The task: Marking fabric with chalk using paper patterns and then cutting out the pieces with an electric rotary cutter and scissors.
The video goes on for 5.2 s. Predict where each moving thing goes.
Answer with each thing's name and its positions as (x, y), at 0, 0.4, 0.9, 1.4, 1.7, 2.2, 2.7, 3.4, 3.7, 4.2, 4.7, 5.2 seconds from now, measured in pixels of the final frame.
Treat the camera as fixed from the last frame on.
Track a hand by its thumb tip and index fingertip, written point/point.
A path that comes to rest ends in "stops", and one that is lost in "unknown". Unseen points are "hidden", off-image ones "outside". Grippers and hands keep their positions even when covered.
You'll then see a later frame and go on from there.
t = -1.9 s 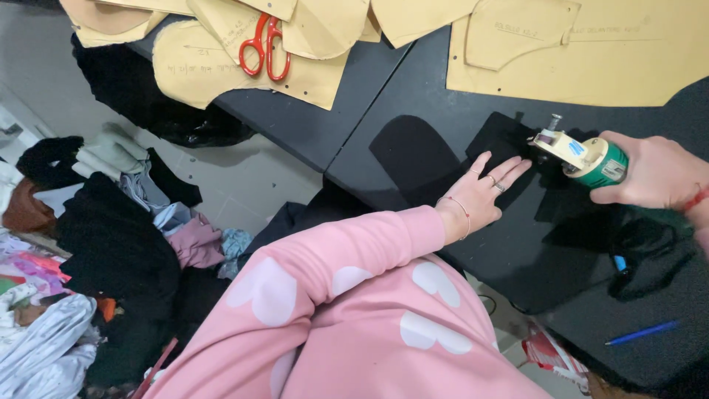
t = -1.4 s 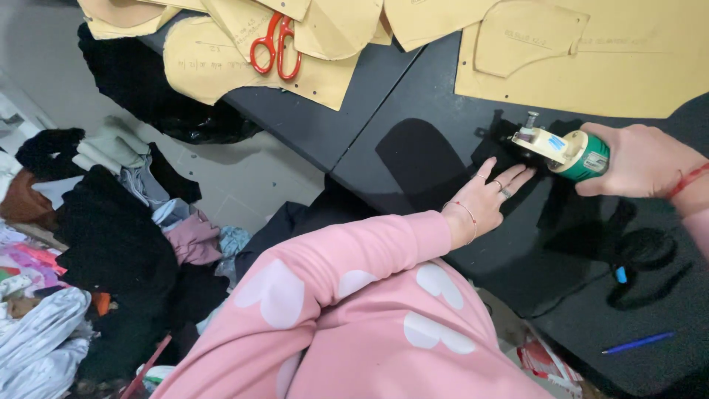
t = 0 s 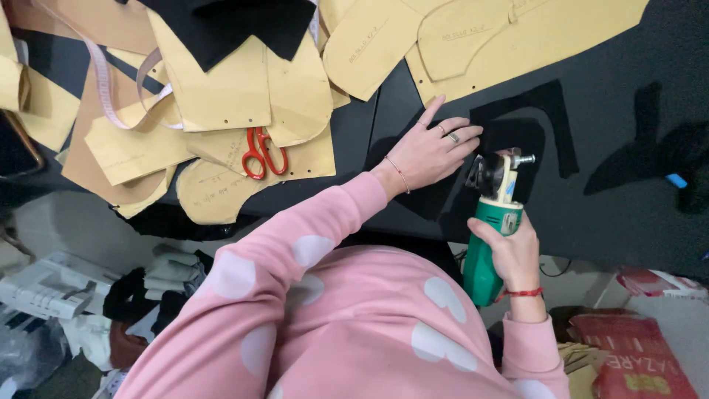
green electric rotary cutter: (491, 227) (494, 201) (505, 174) (605, 273) (666, 269) outside outside stops
small curved black fabric piece: (438, 177) (435, 177) (437, 170) (426, 182) (495, 165) (495, 165) (495, 165) (483, 145) (517, 131) (479, 135) (407, 164) (428, 52)
rounded black fabric pocket piece: (382, 161) (382, 161) (382, 161) (382, 161) (382, 161) (382, 161) (382, 161) (382, 161) (382, 161) (382, 161) (376, 166) (417, 62)
angular black fabric scrap: (537, 111) (537, 111) (537, 111) (537, 111) (553, 114) (585, 128) (586, 176) (66, 304) (35, 272) hidden hidden hidden
looped black fabric scrap: (648, 155) (648, 155) (648, 155) (648, 155) (648, 155) (648, 155) (647, 130) hidden hidden hidden hidden hidden
narrow black fabric panel: (233, 24) (233, 24) (233, 24) (233, 24) (233, 24) (233, 24) (233, 24) (233, 24) (233, 24) (233, 24) outside outside
left hand: (458, 160)/(473, 142) (458, 158)/(467, 147) (458, 156)/(467, 144) (470, 136)/(470, 127) (466, 135)/(466, 114) (530, 103)/(536, 91) (544, 176)/(549, 163) (122, 284)/(106, 288) (90, 247)/(48, 253) (174, 54)/(153, 38) (179, 7)/(172, 9) outside
right hand: (473, 221)/(493, 212) (477, 197)/(490, 191) (489, 171)/(501, 161) (571, 279)/(582, 260) (615, 268)/(650, 268) (651, 225)/(708, 238) (647, 149)/(651, 138) (483, 137)/(491, 120) (526, 137)/(556, 121) (470, 153)/(477, 135) (393, 169)/(403, 138) (419, 59)/(418, 12)

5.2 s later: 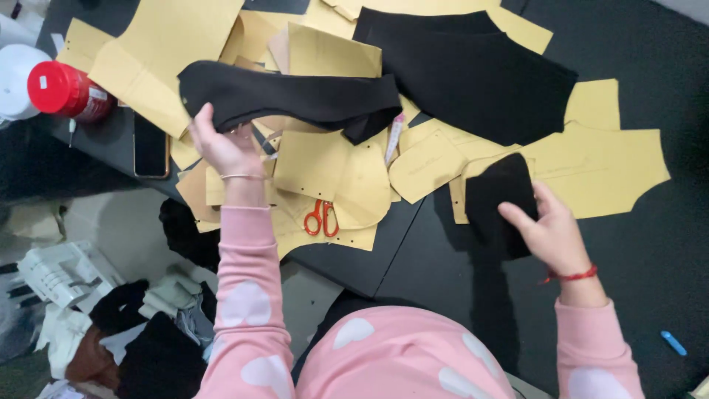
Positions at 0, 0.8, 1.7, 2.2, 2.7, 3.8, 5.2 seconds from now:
long black fabric sheet: outside outside outside outside (662, 323) (557, 287) (690, 370)
left hand: (208, 109)/(203, 97) (605, 295)/(634, 290) (550, 263)/(559, 274) (520, 290)/(521, 274) (514, 311)/(525, 296) (505, 281)/(513, 259) outside
right hand: (501, 209)/(507, 180) outside outside outside (571, 364)/(581, 356) (632, 266)/(631, 244) outside

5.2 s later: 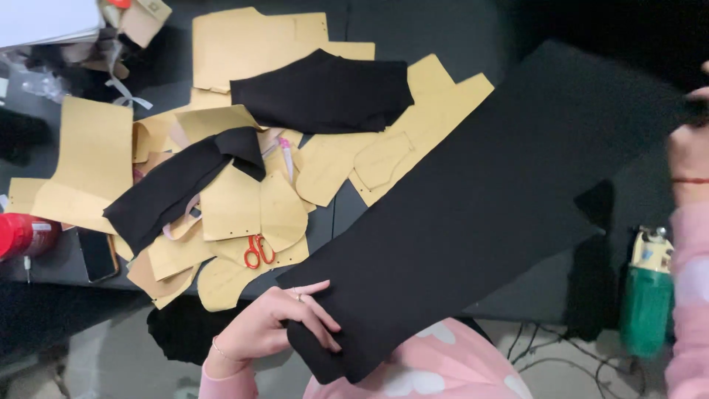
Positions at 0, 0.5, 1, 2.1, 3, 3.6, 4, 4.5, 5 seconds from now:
blue chalk: (576, 198) (576, 198) (576, 198) (576, 198) (576, 198) (579, 225) (537, 223) (429, 222) (409, 227)
long black fabric sheet: (487, 205) (484, 190) (500, 172) (482, 201) (486, 216) (488, 197) stops
large paper trouser pattern with pocket outline: (415, 133) (415, 133) (415, 133) (415, 133) (415, 133) (415, 133) (396, 126) (420, 144) (368, 148)
left hand: (313, 338)/(314, 348) (373, 291)/(392, 290) (460, 159)/(479, 143) (408, 222)/(403, 212) (450, 183)/(452, 169) (460, 267)/(472, 236) (351, 149)/(335, 131) (354, 184)/(360, 164) (272, 160)/(252, 146)
right hand: (667, 140)/(666, 126) (509, 209)/(501, 203) (539, 187)/(523, 187) (505, 260)/(509, 257) (512, 200)/(522, 190) (585, 220)/(595, 213) (534, 219)/(541, 215) (442, 214)/(445, 204) (409, 213)/(404, 202)

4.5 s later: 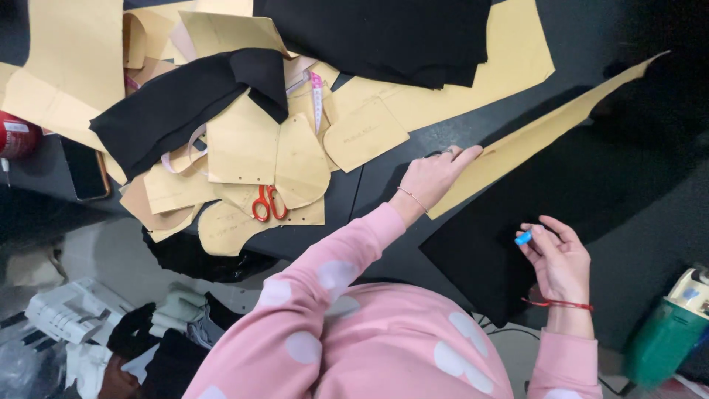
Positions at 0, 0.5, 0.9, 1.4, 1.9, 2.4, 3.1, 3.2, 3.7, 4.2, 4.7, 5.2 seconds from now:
blue chalk: (524, 237) (498, 235) (475, 218) (471, 225) (476, 223) (473, 220) (475, 221) (475, 221) (534, 251) (613, 292) (532, 294) (539, 302)
wide black fabric trouser panel: (382, 39) (382, 39) (382, 39) (382, 39) (382, 39) (372, 18) (278, 19) (285, 3) (309, 37) stops
large paper trouser pattern with pocket outline: (537, 139) (461, 121) stops
large plain paper trouser pattern: (487, 72) (487, 72) (477, 86) (476, 94) (476, 94) (476, 94) (476, 94) (476, 94) (476, 94) (476, 94) hidden hidden
small rounded paper pocket pattern: (363, 134) (363, 134) (406, 121) hidden hidden hidden hidden hidden hidden hidden hidden hidden
rectangular paper pattern: hidden hidden hidden hidden outside outside outside outside outside (646, 246) (538, 241) (542, 252)
left hand: (454, 167)/(474, 147) (362, 104)/(347, 80) (393, 164)/(390, 153) (359, 204)/(333, 169) (348, 141)/(338, 119) (398, 90)/(395, 89) (338, 57)/(294, 18) (389, 48)/(379, 6) outside (609, 230)/(632, 212) (561, 195)/(561, 170) (507, 241)/(532, 234)
right hand: (539, 231)/(542, 219) (499, 216)/(493, 200) (475, 195)/(468, 185) (469, 200)/(464, 191) (474, 195)/(466, 191) (474, 194)/(464, 189) (473, 195)/(463, 191) (472, 195)/(463, 191) (488, 213)/(480, 205) (556, 279)/(600, 251) (541, 272)/(517, 271) (519, 281)/(539, 274)

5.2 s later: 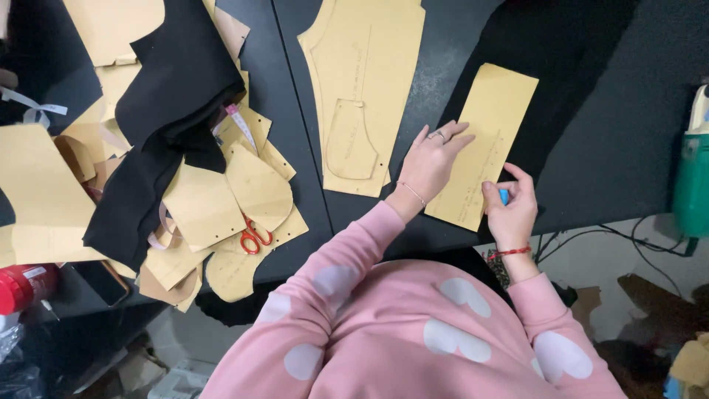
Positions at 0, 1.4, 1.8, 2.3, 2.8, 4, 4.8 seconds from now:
blue chalk: (504, 196) (486, 222) (512, 163) (560, 64) (500, 57) (418, 183) (562, 92)
left hand: (450, 153)/(468, 134) (480, 177)/(495, 150) (479, 174)/(503, 136) (486, 163)/(504, 133) (494, 111)/(503, 81) (465, 233)/(468, 208) (444, 198)/(445, 171)
right hand: (486, 184)/(504, 167) (479, 227)/(481, 217) (500, 173)/(509, 163) (548, 75)/(559, 67) (506, 62)/(506, 51) (431, 178)/(426, 173) (570, 95)/(573, 87)

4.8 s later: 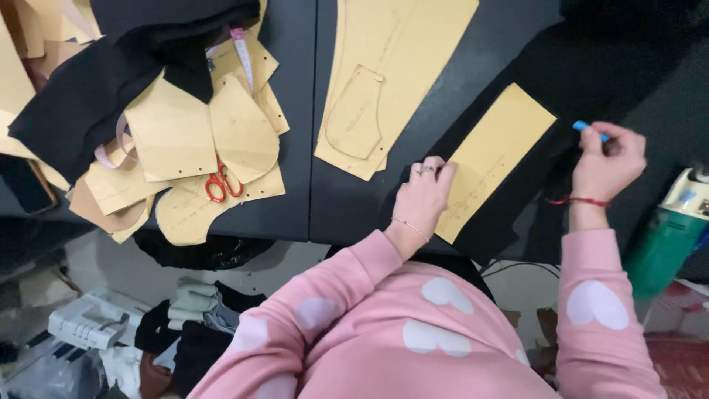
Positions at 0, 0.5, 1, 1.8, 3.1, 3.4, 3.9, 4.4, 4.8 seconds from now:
green electric rotary cutter: (668, 238) (686, 218) (525, 292) (388, 269) (417, 198) (430, 177) (460, 139) (460, 143) (420, 299)
blue chalk: (587, 130) (587, 150) stops
long black fabric sheet: (537, 139) (537, 139) (537, 139) (486, 172) (494, 159) (494, 152) (497, 131) (471, 104) (471, 104)
rectangular paper pattern: (491, 161) (412, 64) (309, 72) stops
thin black fabric strip: hidden hidden hidden hidden hidden hidden hidden (401, 98) (409, 57)
left hand: (443, 201)/(452, 174) (363, 107)/(357, 92) (414, 199)/(418, 192) (402, 210)/(402, 202) (396, 209)/(400, 204) (397, 208)/(399, 204) (395, 205)/(399, 202) (372, 82)/(370, 79) (394, 102)/(405, 98)
right hand: (588, 135)/(594, 128) (634, 242)/(687, 246) (509, 288)/(502, 281) (388, 260)/(397, 259) (438, 192)/(437, 200) (454, 170)/(452, 182) (487, 131)/(483, 145) (470, 153)/(477, 147) (412, 304)/(419, 290)

